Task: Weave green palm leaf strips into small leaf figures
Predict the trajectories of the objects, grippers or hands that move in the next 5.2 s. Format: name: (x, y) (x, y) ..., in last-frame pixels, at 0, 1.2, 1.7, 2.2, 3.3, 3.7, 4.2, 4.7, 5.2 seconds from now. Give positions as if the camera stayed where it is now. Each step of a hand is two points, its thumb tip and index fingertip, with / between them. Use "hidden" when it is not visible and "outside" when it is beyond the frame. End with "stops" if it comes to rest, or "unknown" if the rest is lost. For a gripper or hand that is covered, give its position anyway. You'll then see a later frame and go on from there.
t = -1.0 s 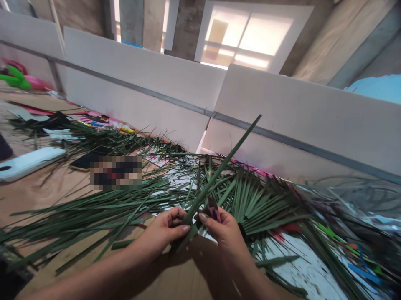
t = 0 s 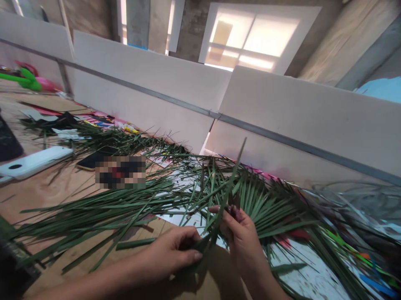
pink-handled scissors: (234, 211) (244, 201) outside hidden (346, 288) stops
split green palm leaf: (216, 223) (207, 228) (196, 67) (200, 149) hidden hidden hidden hidden hidden
long green palm leaf: hidden hidden hidden hidden hidden hidden hidden (245, 179) (284, 212)
left hand: (204, 260)/(197, 255) (206, 249)/(197, 249) (213, 104)/(198, 102) (206, 168)/(204, 160) (218, 190)/(216, 186) (221, 191)/(222, 185) (228, 205)/(226, 202) (232, 192)/(231, 195) (249, 206)/(247, 206)
right hand: (220, 208)/(217, 208) (234, 198)/(234, 202) (376, 224)/(368, 221) (333, 262)/(329, 252) (257, 224)/(250, 219) (259, 227)/(253, 220) (256, 229)/(251, 223) (260, 227)/(253, 223) (308, 217)/(294, 212)

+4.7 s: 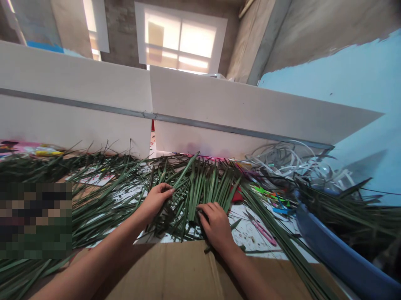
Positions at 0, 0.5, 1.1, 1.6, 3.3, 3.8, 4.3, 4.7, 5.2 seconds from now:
long green palm leaf: (183, 174) (209, 192) (207, 220) (194, 206) (189, 210) (188, 210) (188, 216) (194, 226) (187, 228)
left hand: (173, 190)/(174, 193) (184, 198)/(185, 198) (209, 249)/(205, 259) (193, 243)/(193, 243) (191, 243)/(192, 231) (189, 246)/(183, 241) (189, 235)/(180, 236) (192, 249)/(180, 242) (192, 239)/(181, 241)
right hand: (201, 212)/(196, 211) (221, 190)/(216, 189) (209, 209)/(199, 199) (197, 208)/(193, 212) (186, 221)/(192, 218) (185, 224)/(190, 222) (182, 229)/(188, 223) (194, 215)/(196, 209) (189, 221)/(189, 215)

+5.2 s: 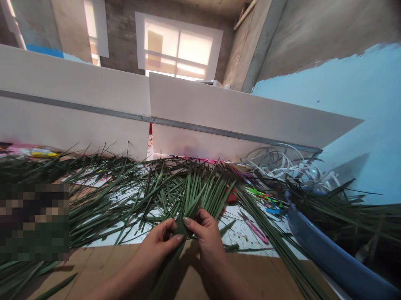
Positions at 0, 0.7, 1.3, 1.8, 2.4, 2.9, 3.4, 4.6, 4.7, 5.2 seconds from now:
long green palm leaf: (183, 225) (193, 227) (189, 227) (187, 227) (193, 225) (190, 226) (187, 227) (202, 200) (197, 198) (195, 198)
left hand: (187, 235)/(177, 238) (191, 244)/(182, 248) (189, 239)/(183, 242) (186, 237)/(177, 241) (188, 244)/(179, 246) (190, 241)/(183, 242) (187, 238)/(178, 240) (179, 228)/(173, 228) (183, 237)/(175, 235) (182, 235)/(177, 231)
right hand: (185, 218)/(185, 213) (202, 203)/(206, 204) (199, 204)/(199, 208) (188, 214)/(187, 213) (210, 196)/(207, 194) (199, 205)/(202, 208) (187, 217)/(190, 216) (188, 216)/(187, 213) (182, 222)/(180, 221) (178, 229)/(177, 222)

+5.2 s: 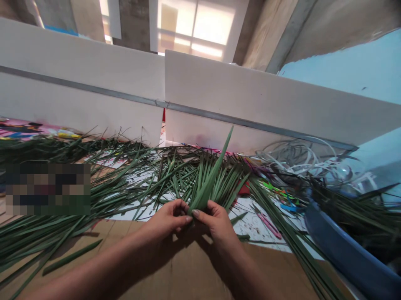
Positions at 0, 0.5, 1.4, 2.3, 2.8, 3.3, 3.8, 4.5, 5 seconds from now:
long green palm leaf: (209, 185) (204, 190) (181, 207) (215, 183) (213, 179) (211, 192) (214, 194) (214, 197) (221, 199)
left hand: (195, 219)/(190, 214) (167, 180)/(163, 179) (180, 189)/(177, 190) (198, 221)/(190, 221) (196, 215)/(189, 220) (200, 228)/(193, 227) (199, 226)/(189, 228) (199, 219)/(189, 225) (196, 227)/(187, 230)
right hand: (191, 212)/(190, 206) (226, 189)/(225, 187) (188, 222)/(185, 219) (202, 203)/(208, 209) (195, 213)/(197, 215) (200, 209)/(201, 207) (207, 204)/(209, 205) (216, 196)/(218, 197) (243, 186)/(245, 188)

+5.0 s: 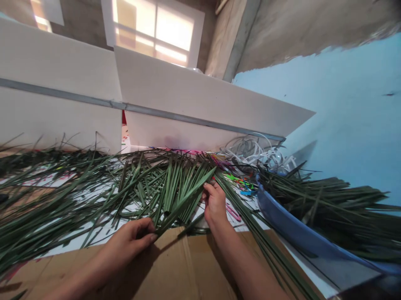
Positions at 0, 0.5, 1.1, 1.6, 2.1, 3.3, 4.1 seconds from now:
long green palm leaf: (185, 201) (186, 200) (170, 191) (175, 191) (175, 193) (189, 207) (187, 206)
left hand: (160, 236)/(151, 243) (160, 234)/(146, 239) (159, 219)/(149, 224) (160, 223)/(149, 232) (159, 233)/(157, 242) (167, 246)/(159, 256) (167, 234)/(156, 244)
right hand: (204, 184)/(207, 185) (219, 178)/(222, 180) (176, 197)/(177, 197) (156, 220)/(158, 219) (161, 219)/(164, 220) (212, 181)/(214, 181) (234, 173)/(234, 176)

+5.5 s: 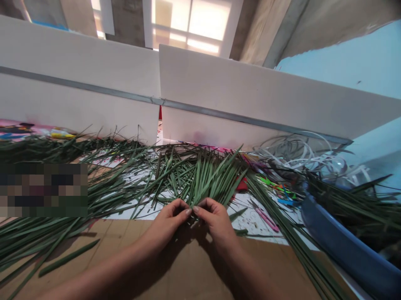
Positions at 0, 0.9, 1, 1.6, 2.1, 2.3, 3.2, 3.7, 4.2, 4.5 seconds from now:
long green palm leaf: (206, 192) (194, 200) (195, 201) (196, 205) (195, 205) (197, 204) stops
left hand: (195, 211)/(187, 216) (189, 203)/(183, 208) (189, 203)/(184, 209) (192, 209)/(184, 214) (190, 207)/(182, 212) (192, 207)/(185, 214) (194, 213)/(186, 212) (193, 212)/(186, 215) stops
right hand: (194, 207)/(198, 213) (198, 203)/(202, 211) (199, 202)/(203, 209) (202, 200)/(205, 208) (202, 200)/(204, 207) (205, 198)/(208, 205) (192, 208)/(198, 215) (193, 209)/(197, 215) (193, 208)/(197, 215) (193, 210)/(195, 210)

